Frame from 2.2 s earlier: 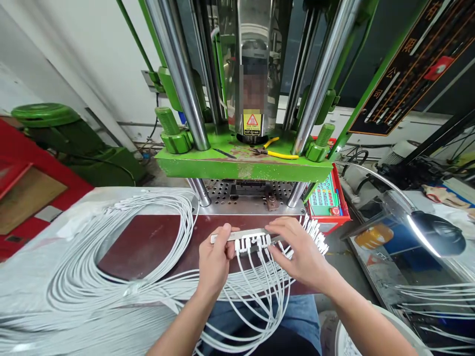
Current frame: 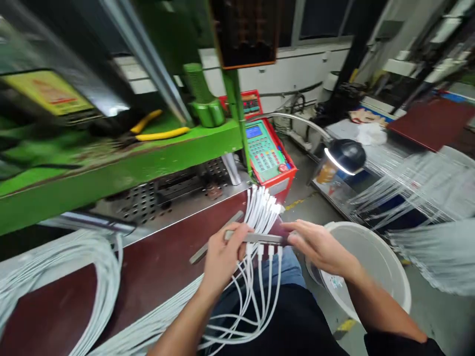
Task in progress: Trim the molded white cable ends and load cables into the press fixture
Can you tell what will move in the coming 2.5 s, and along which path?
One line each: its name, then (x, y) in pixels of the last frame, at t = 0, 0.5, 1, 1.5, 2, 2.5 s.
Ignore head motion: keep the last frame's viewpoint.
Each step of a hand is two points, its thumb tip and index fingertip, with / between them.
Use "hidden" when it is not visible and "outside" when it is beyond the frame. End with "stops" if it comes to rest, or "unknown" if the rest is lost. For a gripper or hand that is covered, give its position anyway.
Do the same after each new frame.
flat metal fixture bar: (256, 238) (195, 210) (180, 224) (174, 223) (193, 216) (193, 216)
flat metal fixture bar: (216, 237) (216, 237) (216, 237) (207, 245) (212, 224) (204, 211)
bunch of four white cables: (261, 292) (228, 263) hidden hidden hidden hidden
bunch of four white cables: (237, 287) (237, 287) (237, 287) (237, 287) (215, 280) (207, 267)
left hand: (246, 223)/(252, 232) (238, 273)/(261, 283) outside (174, 270)/(176, 259) (178, 248)/(181, 239) (219, 250)/(231, 247)
right hand: (295, 237)/(285, 231) (206, 212)/(217, 213) (190, 221)/(197, 214) (193, 218)/(194, 212) (226, 225)/(217, 221) (195, 213)/(197, 214)

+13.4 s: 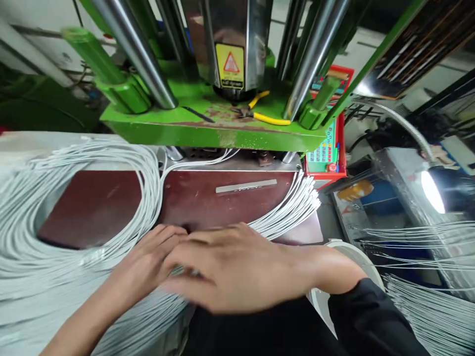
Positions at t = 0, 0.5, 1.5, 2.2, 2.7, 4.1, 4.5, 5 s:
flat metal fixture bar: (246, 186) (246, 186) (246, 186) (246, 186) (246, 186) (246, 186) (239, 186) (249, 175)
bunch of four white cables: hidden hidden (266, 271) (273, 249) (263, 241) (265, 238) (253, 243) (257, 239)

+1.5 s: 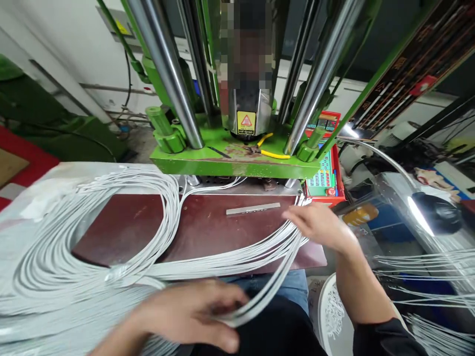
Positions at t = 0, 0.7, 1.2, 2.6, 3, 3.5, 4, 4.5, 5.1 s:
bunch of four white cables: (271, 287) (277, 267) (268, 260) (270, 257) (259, 263) (263, 259) (260, 262) (265, 259) (261, 260)
left hand: (237, 337)/(239, 325) (280, 233)/(287, 239) (267, 221)/(266, 220) (271, 223)/(275, 226) (259, 227)/(260, 228) (266, 226)/(266, 234) (267, 227)/(264, 236) (265, 224)/(262, 230) (262, 225)/(263, 230)
right hand: (282, 219)/(285, 225) (263, 213)/(247, 231) (263, 217)/(265, 219) (259, 205)/(248, 204) (249, 212)/(250, 207) (254, 200)/(250, 197) (255, 201)/(247, 198) (257, 202)/(248, 199) (257, 205)/(247, 203)

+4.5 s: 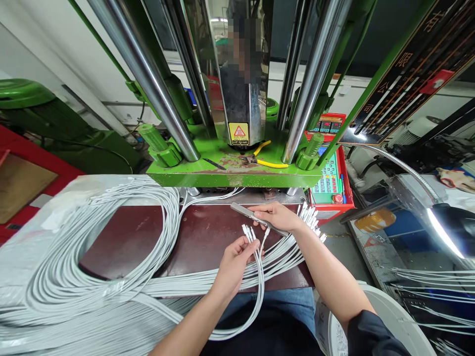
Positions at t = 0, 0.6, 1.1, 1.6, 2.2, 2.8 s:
left hand: (261, 239)/(259, 245) (259, 240)/(260, 245) (259, 237)/(261, 242) (252, 238)/(253, 241) (253, 238)/(255, 241) (248, 239)/(250, 239)

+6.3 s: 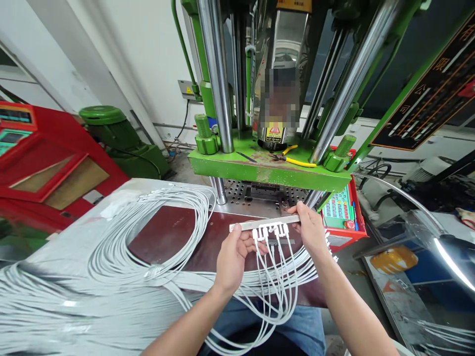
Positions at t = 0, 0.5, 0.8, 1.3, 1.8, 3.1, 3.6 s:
flat metal fixture bar: (264, 222) (278, 227) (278, 230) (280, 228) (271, 231) (282, 247) (307, 252)
bunch of four white cables: (277, 275) (284, 284) (286, 287) (287, 284) (282, 283) (283, 299) (302, 302)
white plastic molding runner: (271, 230) (287, 238) (288, 241) (290, 239) (283, 241) (353, 233) outside
left hand: (242, 223)/(262, 228) (264, 230)/(274, 243) (275, 244)/(276, 261) (261, 231)/(272, 243) (263, 216)/(267, 226) (271, 230)/(274, 240) (296, 231)/(300, 245)
right hand: (299, 203)/(288, 214) (288, 228)/(292, 237) (290, 230)/(293, 239) (291, 229)/(293, 238) (294, 255)/(286, 231) (345, 235)/(340, 242) (403, 326)/(394, 319)

